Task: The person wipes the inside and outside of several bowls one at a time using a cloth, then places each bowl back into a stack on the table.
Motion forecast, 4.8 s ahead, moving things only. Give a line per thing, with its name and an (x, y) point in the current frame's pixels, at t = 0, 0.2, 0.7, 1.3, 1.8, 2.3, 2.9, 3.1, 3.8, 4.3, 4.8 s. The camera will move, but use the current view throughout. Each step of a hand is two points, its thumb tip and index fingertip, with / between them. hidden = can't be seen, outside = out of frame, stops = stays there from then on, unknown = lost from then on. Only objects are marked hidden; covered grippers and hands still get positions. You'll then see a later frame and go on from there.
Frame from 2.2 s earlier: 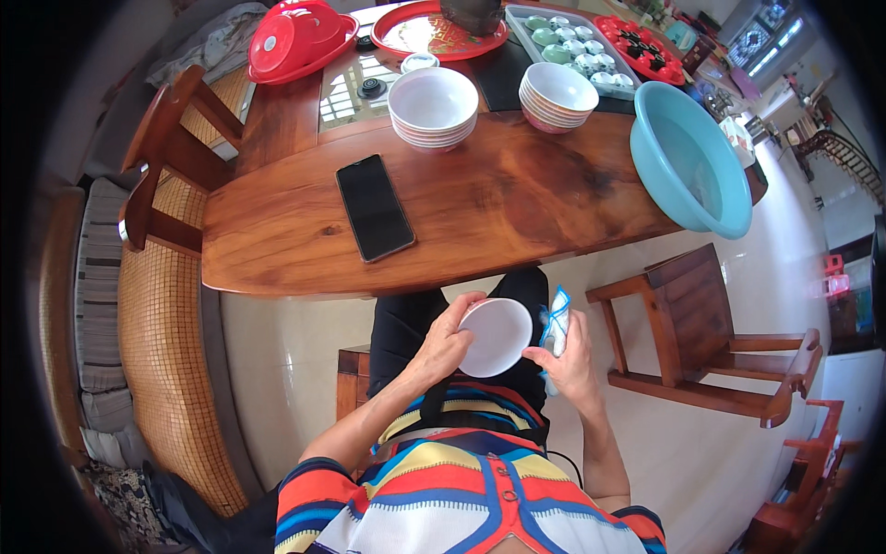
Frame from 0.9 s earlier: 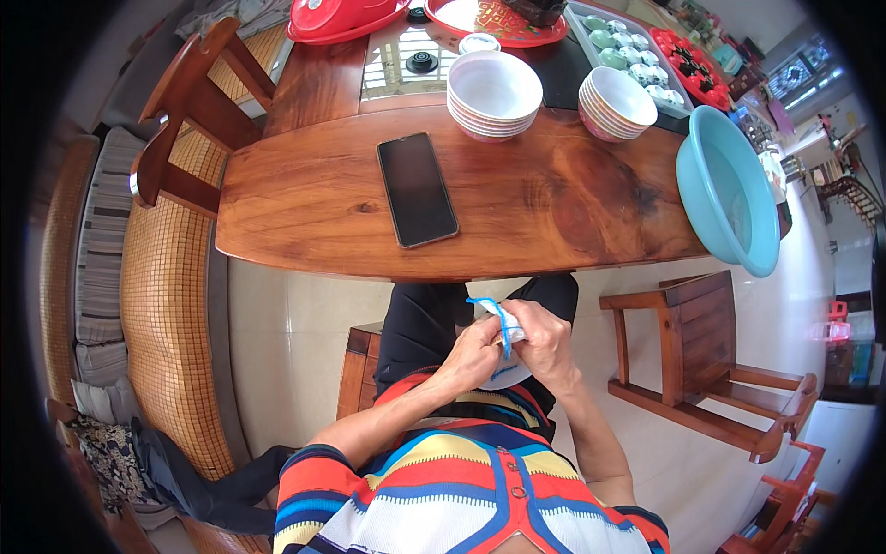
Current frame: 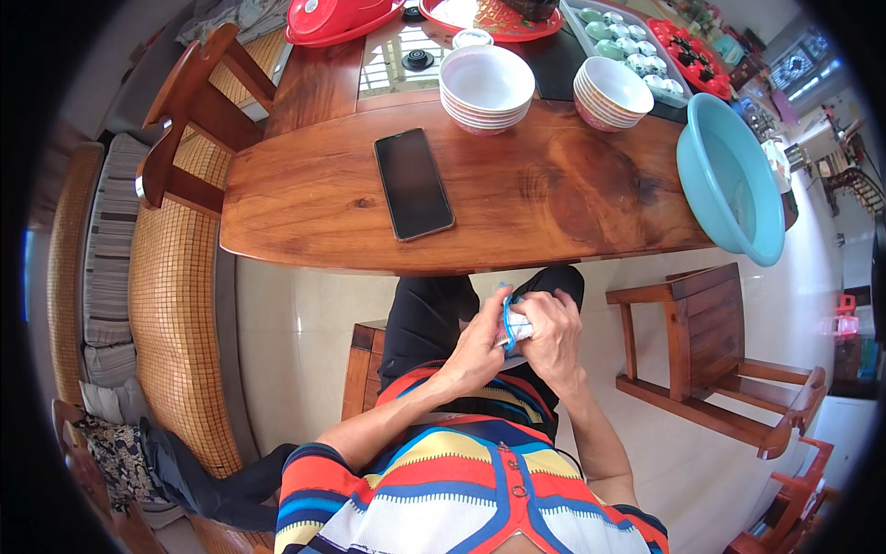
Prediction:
white bowl with pink pattern: (511, 337) (510, 323) (525, 321) (530, 298) (536, 325) (537, 298) (540, 303) (549, 293) (539, 313) (536, 303) (534, 343)
white cloth with blue trim: (515, 325) (526, 297) (546, 304) (536, 318) (548, 315) (547, 315) (543, 326) (550, 314) (577, 325) (574, 302) (535, 315)
left hand: (499, 339)/(508, 288) (492, 337)/(500, 278) (503, 336)/(521, 288) (509, 321)/(506, 263) (521, 335)/(541, 289) (517, 323)/(524, 272) (519, 317)/(516, 266) (529, 327)/(527, 266) (544, 356)/(547, 346) (538, 331)/(546, 317) (530, 339)/(543, 333)
right hand: (522, 317)/(524, 309) (520, 307)/(521, 299) (539, 316)/(535, 303) (522, 304)/(524, 288) (542, 311)/(549, 302) (529, 308)/(533, 285) (529, 314)/(535, 290) (537, 317)/(539, 292) (582, 323)/(577, 311) (557, 314)/(571, 281) (506, 363)/(554, 292)

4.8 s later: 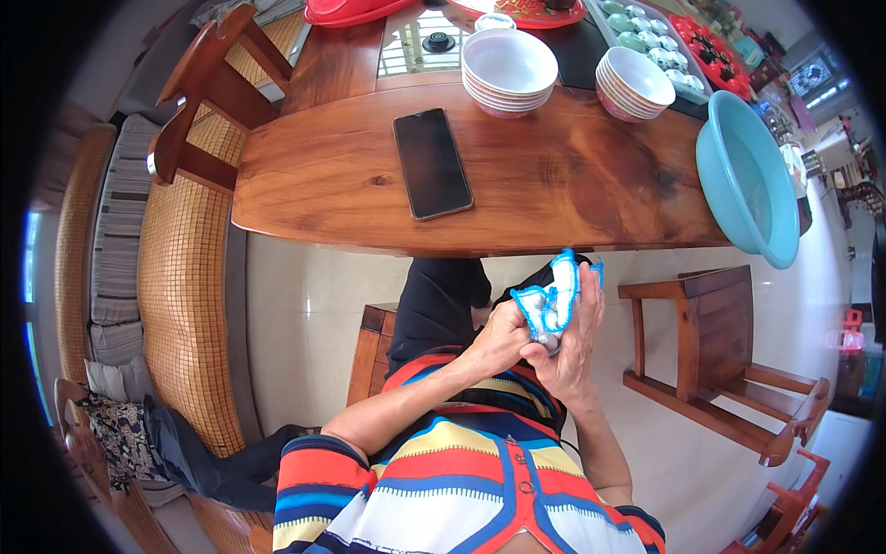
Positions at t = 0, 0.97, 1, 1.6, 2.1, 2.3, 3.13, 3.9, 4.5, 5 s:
white bowl with pink pattern: (548, 330) (564, 317) (568, 315) (570, 256) (588, 292) (584, 318) (523, 346) (559, 290) (550, 282) (569, 313)
white cloth with blue trim: (551, 301) (587, 293) (593, 291) (575, 292) (643, 288) (643, 298) (533, 304) (583, 306) (566, 305) (593, 324)
left hand: (544, 326)/(557, 320) (560, 325)/(561, 326) (564, 322)/(565, 321) (551, 269)/(561, 262) (587, 349)/(598, 318) (575, 302)/(559, 270) (522, 327)/(538, 315) (542, 310)/(549, 260) (533, 297)/(533, 262) (536, 344)/(533, 342)
right hand: (520, 348)/(571, 278) (590, 308)/(586, 280) (602, 304)/(586, 283) (557, 321)/(595, 268) (621, 308)/(619, 283) (625, 326)/(617, 279) (537, 320)/(530, 284) (552, 291)/(553, 274) (539, 297)/(543, 277) (572, 323)/(575, 302)

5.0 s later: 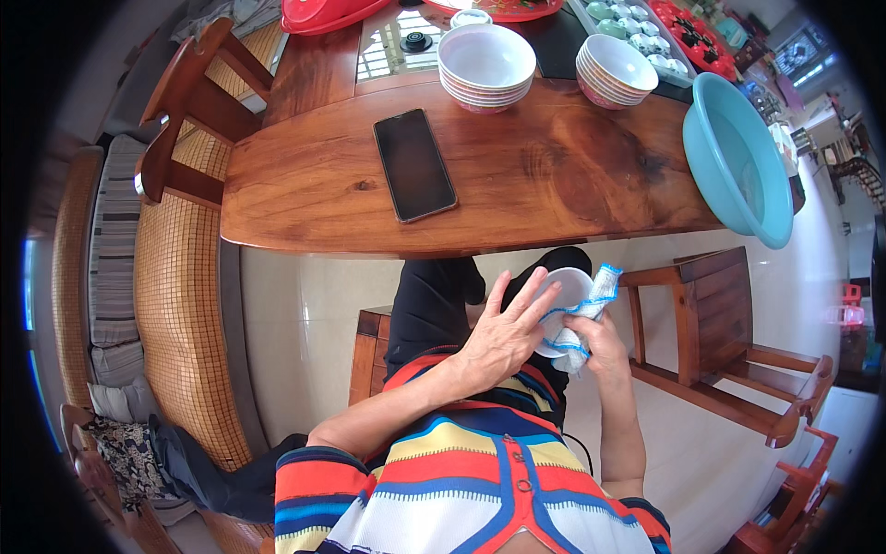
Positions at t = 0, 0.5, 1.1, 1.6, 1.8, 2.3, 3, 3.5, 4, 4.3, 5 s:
white bowl with pink pattern: (562, 306) (542, 312) (536, 331) (542, 318) (545, 312) (529, 287) (547, 325) (530, 295) (554, 319) (524, 320) (522, 354)
white cloth with blue trim: (587, 316) (612, 295) (534, 330) (548, 302) (566, 315) (574, 284) (565, 290) (580, 293) (593, 295) (584, 306) (521, 314)
left hand: (530, 340)/(526, 338) (541, 326)/(530, 324) (536, 339)/(540, 334) (551, 330)/(558, 315) (546, 309)/(553, 309) (495, 246)/(523, 244) (552, 297)/(564, 289) (570, 354)/(572, 339) (541, 322)/(540, 290) (499, 319)/(517, 286) (524, 326)/(537, 310)
right hand: (566, 317)/(568, 294) (599, 310)/(613, 280) (553, 316)/(552, 282) (541, 322)/(546, 286) (587, 278)/(558, 253) (570, 315)/(584, 264) (561, 348)/(555, 289) (582, 316)/(586, 267) (604, 324)/(596, 277) (582, 314)/(595, 272) (528, 303)/(528, 287)

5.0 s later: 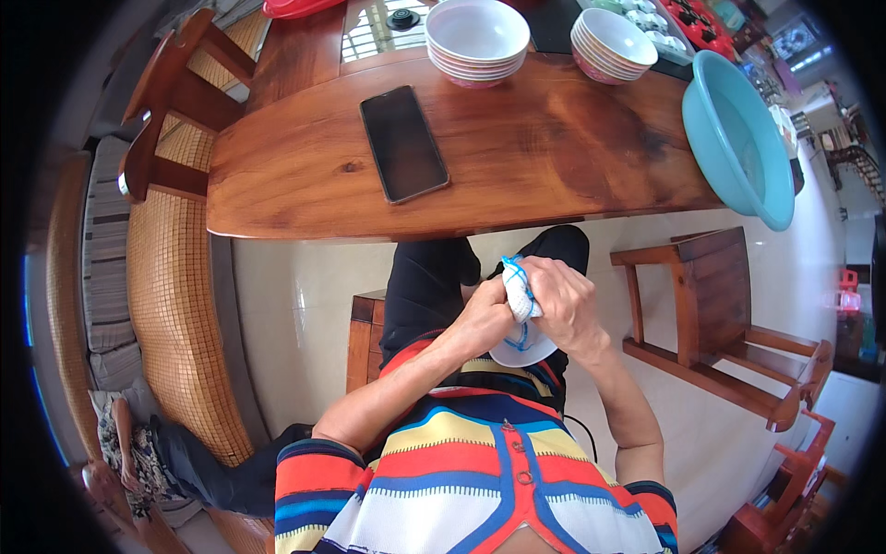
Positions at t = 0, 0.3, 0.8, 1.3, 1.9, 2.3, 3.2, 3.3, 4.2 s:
white bowl with pink pattern: (522, 337) (533, 277) (533, 294) (544, 271) (549, 276) (549, 278) (547, 283) (543, 271) (569, 291)
white cloth with blue trim: (519, 295) (560, 275) (562, 272) (554, 306) (625, 280) (567, 272) (596, 267) (598, 284) (618, 274)
left hand: (523, 308)/(536, 291) (516, 292)/(531, 244) (524, 296)/(537, 251) (533, 287)/(516, 222) (549, 317)/(545, 306) (548, 325)/(557, 311) (511, 254)/(537, 242) (506, 238)/(535, 230) (581, 342)/(585, 314)
right hand: (526, 283)/(527, 267) (551, 266)/(554, 258) (555, 285)/(561, 260) (546, 290)/(547, 267) (643, 287)/(630, 257) (542, 294)/(580, 249) (600, 281)/(574, 251) (584, 310)/(578, 259) (593, 296)/(601, 267)

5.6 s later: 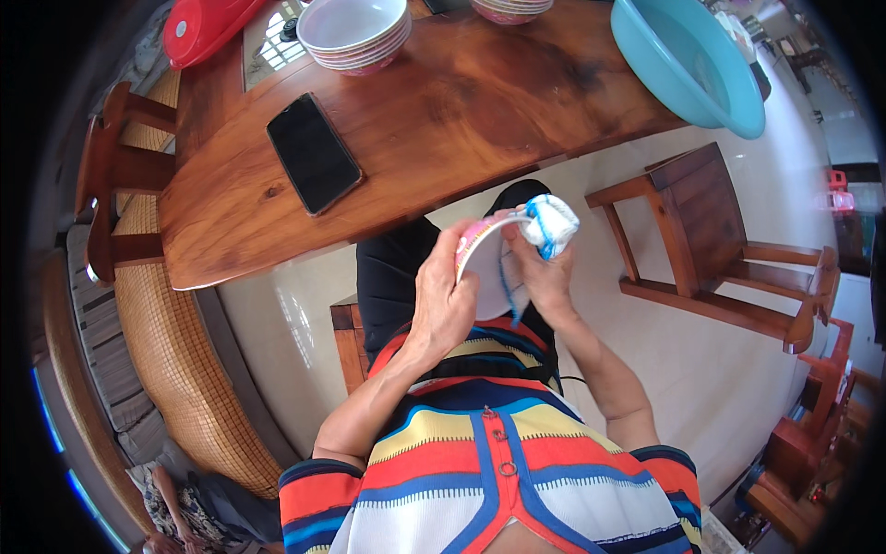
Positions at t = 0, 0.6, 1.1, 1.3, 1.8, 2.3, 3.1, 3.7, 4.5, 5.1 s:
white bowl with pink pattern: (493, 258) (479, 295) (480, 236) (497, 241) (496, 241) (496, 274) (482, 232) (477, 236) (513, 265) (489, 294)
white cloth with blue trim: (545, 230) (507, 251) (500, 269) (529, 257) (552, 250) (510, 238) (501, 260) (574, 288) (555, 253) (498, 288)
left hand: (465, 275)/(472, 224) (497, 256)/(484, 227) (475, 236)/(454, 195) (497, 287)/(503, 238) (502, 281)/(503, 267) (507, 296)/(510, 272) (454, 223)/(478, 205) (449, 224)/(470, 202) (499, 258)/(465, 218) (466, 285)/(489, 249)
right hand: (508, 227)/(513, 219) (496, 261)/(495, 238) (482, 254)/(471, 239) (506, 260)/(503, 235) (525, 279)/(520, 241) (497, 253)/(498, 221) (481, 285)/(523, 226) (557, 310)/(546, 249) (540, 270)/(552, 210) (495, 264)/(487, 242)

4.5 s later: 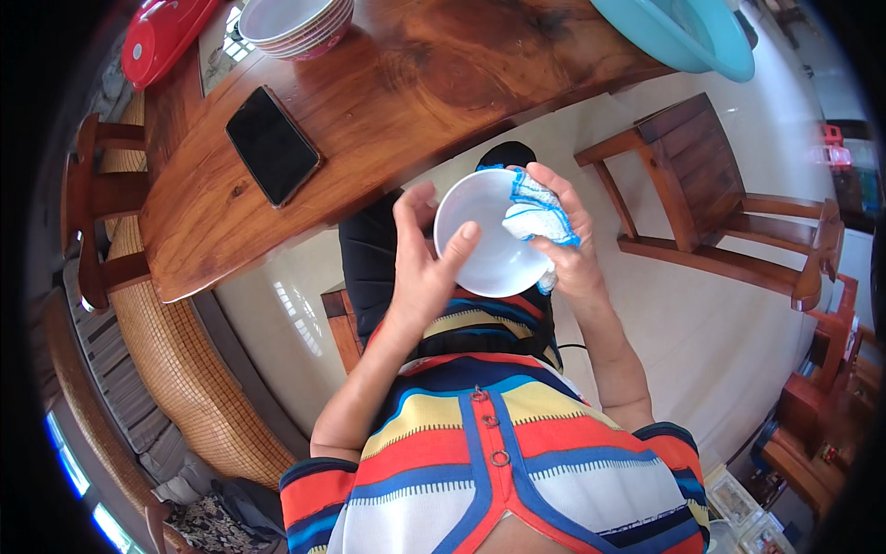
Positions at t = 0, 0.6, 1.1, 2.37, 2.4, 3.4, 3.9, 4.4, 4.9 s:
white bowl with pink pattern: (493, 233) (473, 265) (479, 205) (468, 274) (467, 275) (462, 217) (459, 250) (459, 201) (500, 232)
white cloth with blue trim: (539, 216) (480, 258) (499, 230) (463, 240) (463, 241) (488, 221) (461, 226) (473, 231) (534, 211)
left hand: (476, 226)/(438, 188) (448, 258)/(468, 217) (478, 242)/(438, 176) (458, 260)/(471, 242) (457, 263)/(471, 246) (461, 242)/(433, 188) (446, 255)/(428, 178) (455, 232)/(403, 173) (478, 286)/(475, 273)
right hand: (524, 235)/(531, 170) (474, 233)/(463, 211) (477, 219)/(482, 195) (495, 256)/(462, 221) (497, 251)/(465, 217) (470, 224)/(469, 202) (471, 218)/(466, 202) (470, 222)/(461, 212) (539, 197)/(531, 179)

